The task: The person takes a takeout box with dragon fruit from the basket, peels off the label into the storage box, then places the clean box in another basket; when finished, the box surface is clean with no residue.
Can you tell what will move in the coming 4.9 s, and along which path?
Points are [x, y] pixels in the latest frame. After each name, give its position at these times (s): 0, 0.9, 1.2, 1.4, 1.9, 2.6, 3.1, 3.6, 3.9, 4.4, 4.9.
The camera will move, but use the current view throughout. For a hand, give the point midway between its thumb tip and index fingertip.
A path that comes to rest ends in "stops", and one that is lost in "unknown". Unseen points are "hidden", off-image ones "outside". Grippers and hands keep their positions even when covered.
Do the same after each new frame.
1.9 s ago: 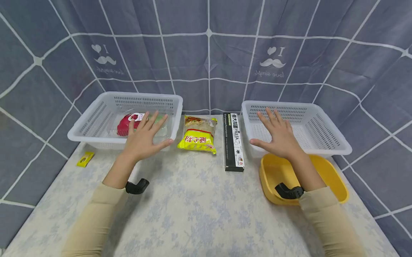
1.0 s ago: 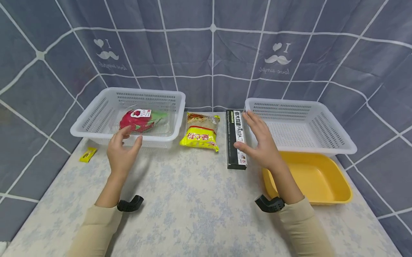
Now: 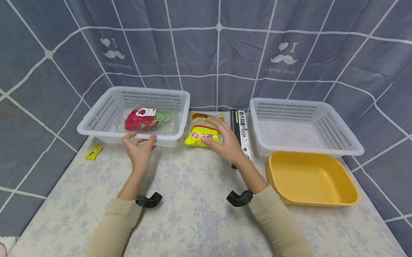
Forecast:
clear plastic takeout box with dragon fruit: [149, 119] [149, 119] [149, 119] [149, 119] [149, 119] [149, 119] [141, 118] [141, 117] [141, 117] [140, 115] [139, 110]
white and red fruit label sticker: [146, 112] [146, 112] [146, 112] [146, 112] [146, 112] [146, 112] [137, 111] [135, 110] [136, 110] [134, 108] [134, 101]
right hand: [202, 128] [175, 118] [171, 110] [168, 106] [167, 100] [166, 109] [161, 118] [159, 112] [160, 110] [160, 108] [164, 104]

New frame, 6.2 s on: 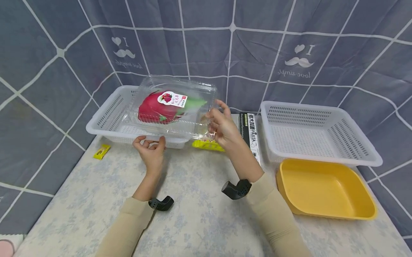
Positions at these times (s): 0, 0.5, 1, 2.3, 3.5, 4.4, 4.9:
clear plastic takeout box with dragon fruit: [174, 108] [189, 116] [199, 127] [221, 168] [216, 185] stops
white and red fruit label sticker: [173, 99] [188, 106] [201, 119] [220, 160] [215, 179] stops
left hand: [151, 137] [151, 138] [151, 138] [151, 136] [151, 136] [151, 136] [158, 147]
right hand: [209, 107] [227, 116] [244, 129] [257, 166] [251, 183] [250, 188] [253, 185]

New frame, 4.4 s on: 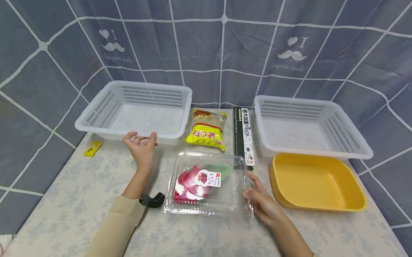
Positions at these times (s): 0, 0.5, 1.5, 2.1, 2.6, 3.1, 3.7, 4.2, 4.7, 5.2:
left hand: [142, 133] [150, 143] [174, 170] stops
right hand: [242, 184] [246, 181] [246, 180] [243, 174] [225, 173] [217, 175] stops

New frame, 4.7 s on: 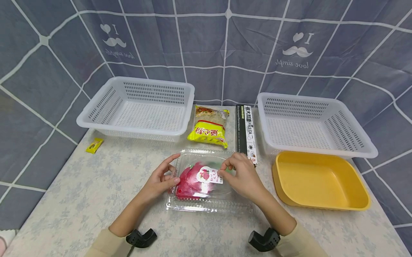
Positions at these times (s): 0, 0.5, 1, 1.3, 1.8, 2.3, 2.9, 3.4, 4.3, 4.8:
white and red fruit label sticker: [210, 175] [210, 176] [218, 170] [228, 167] [248, 162] [269, 162] [293, 164] [303, 170] [302, 177] [302, 176]
right hand: [218, 174] [220, 176] [228, 176] [238, 174] [258, 169] [280, 168] [307, 170] [314, 176] stops

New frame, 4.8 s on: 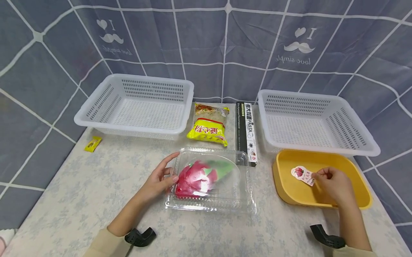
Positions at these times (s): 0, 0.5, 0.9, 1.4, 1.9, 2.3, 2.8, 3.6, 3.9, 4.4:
clear plastic takeout box with dragon fruit: [210, 178] [210, 179] [209, 180] [210, 181] [211, 182] [213, 180] [223, 169] [239, 143] [248, 135] [264, 126]
left hand: [176, 166] [176, 168] [178, 171] [175, 176] [173, 181] [175, 180] [183, 167] [199, 140] [207, 128] [223, 119]
right hand: [315, 176] [318, 173] [319, 170] [329, 161] [343, 153] [354, 152] stops

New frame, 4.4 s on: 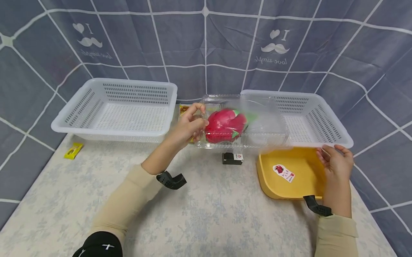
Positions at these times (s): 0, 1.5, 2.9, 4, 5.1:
clear plastic takeout box with dragon fruit: [243, 124] [285, 116] [290, 120] [294, 124] [292, 125]
left hand: [203, 119] [254, 102] [266, 110] [269, 110] [262, 103]

